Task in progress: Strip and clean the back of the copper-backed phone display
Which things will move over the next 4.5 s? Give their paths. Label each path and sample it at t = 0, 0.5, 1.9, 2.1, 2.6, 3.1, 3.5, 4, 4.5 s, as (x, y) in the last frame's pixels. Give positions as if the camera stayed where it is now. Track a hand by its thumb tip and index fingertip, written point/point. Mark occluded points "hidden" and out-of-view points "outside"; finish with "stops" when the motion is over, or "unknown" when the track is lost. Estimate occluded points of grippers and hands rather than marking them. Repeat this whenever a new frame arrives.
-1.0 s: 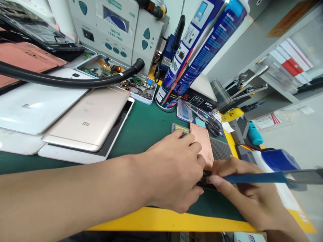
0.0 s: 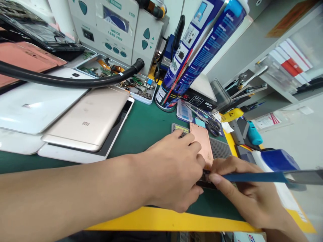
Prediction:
copper-backed phone display: (202, 149) (202, 149) (208, 156) (216, 155) (214, 157) (211, 156) (226, 141) (221, 136) (234, 128)
blue-handled scraper knife: (260, 177) (259, 176) (259, 143) (273, 139) (263, 136) (266, 136) (277, 136) (265, 149) (287, 151)
left hand: (205, 189)/(197, 165) (206, 189)/(196, 165) (199, 185)/(204, 157) (203, 162)/(203, 145) (208, 144)/(191, 140) (222, 153)/(201, 140) (230, 141)/(207, 140) (223, 131)/(206, 135) (228, 159)/(215, 165)
right hand: (211, 176)/(216, 182) (212, 176)/(217, 182) (237, 140)/(235, 154) (240, 134)/(243, 151) (236, 132)/(250, 142) (238, 132)/(251, 143) (250, 125)/(244, 130) (239, 152)/(225, 146) (252, 142)/(241, 143)

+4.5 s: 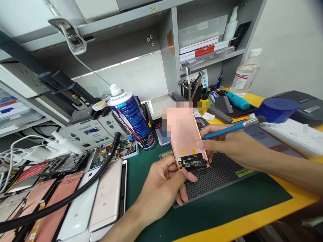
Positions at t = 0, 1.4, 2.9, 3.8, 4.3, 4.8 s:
copper-backed phone display: (186, 138) (185, 139) (183, 142) (182, 153) (185, 151) (185, 153)
blue-handled scraper knife: (225, 131) (221, 134) (218, 134) (229, 136) (219, 152) (227, 160)
left hand: (193, 167)/(194, 174) (191, 168)/(194, 170) (191, 172)/(193, 175) (188, 162)/(192, 161) (189, 168)/(197, 162) (190, 170)/(198, 164)
right hand: (195, 145)/(199, 144) (196, 147)/(196, 146) (194, 146)/(195, 148) (199, 135)/(196, 133) (195, 168)/(201, 172) (201, 174)/(209, 180)

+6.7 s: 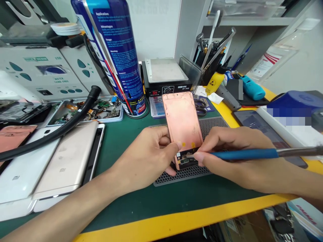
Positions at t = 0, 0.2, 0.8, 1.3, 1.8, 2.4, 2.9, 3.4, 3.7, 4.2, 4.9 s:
copper-backed phone display: (183, 130) (184, 129) (184, 130) (181, 122) (187, 112) (183, 106) (183, 107) (178, 121) (171, 135) (173, 150) (172, 143)
blue-handled scraper knife: (247, 155) (253, 160) (255, 155) (297, 112) (261, 128) (260, 122) (258, 121) (257, 100) (259, 98) (248, 114) (231, 135)
left hand: (184, 148)/(196, 146) (185, 149)/(196, 146) (186, 149)/(196, 147) (185, 132)/(187, 131) (204, 145)/(198, 133) (201, 141)/(193, 142) (198, 139)/(194, 135) (190, 155)/(187, 149) (184, 172)/(175, 165) (169, 175)/(153, 188) (190, 194)/(200, 171)
right hand: (196, 155)/(204, 162) (199, 158)/(213, 166) (197, 157)/(209, 163) (241, 91)/(224, 98) (205, 130)/(201, 132) (219, 133)/(200, 121) (222, 132)/(200, 120) (219, 102)/(208, 100) (221, 91)/(211, 99) (217, 126)/(208, 134) (207, 144)/(213, 155)

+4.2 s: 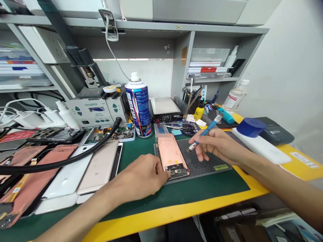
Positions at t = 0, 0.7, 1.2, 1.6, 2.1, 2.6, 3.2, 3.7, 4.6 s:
blue-handled scraper knife: (206, 131) (201, 140) (202, 144) stops
left hand: (170, 173)/(159, 182) (185, 190)/(191, 173) (186, 185)/(191, 173) (184, 184)/(191, 173) (186, 186)/(191, 174) (188, 184)/(191, 173) (186, 184)/(191, 173) (189, 187)/(191, 174) (189, 186)/(190, 173)
right hand: (193, 138)/(191, 144) (191, 150)/(197, 159) (191, 158)/(195, 165) (190, 158)/(194, 165) (189, 159)/(194, 167) (189, 157)/(194, 165) (190, 158)/(195, 166) (189, 157)/(194, 165) (189, 158)/(196, 168)

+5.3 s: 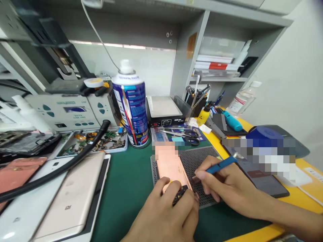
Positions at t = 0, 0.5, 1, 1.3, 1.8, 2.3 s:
blue-handled scraper knife: (220, 167) (209, 143) (152, 162) stops
metal tweezers: (172, 132) (172, 132) (170, 131) (170, 131) (169, 130) (214, 157)
left hand: (198, 217)/(195, 199) (192, 221)/(198, 198) (195, 230)/(199, 201) (194, 225)/(199, 202) (192, 222)/(197, 200) (192, 226)/(199, 200)
right hand: (198, 171)/(203, 184) (195, 148)/(209, 155) (180, 150)/(181, 140) (196, 129)/(197, 121) (172, 130)/(173, 122) (205, 159)/(203, 162)

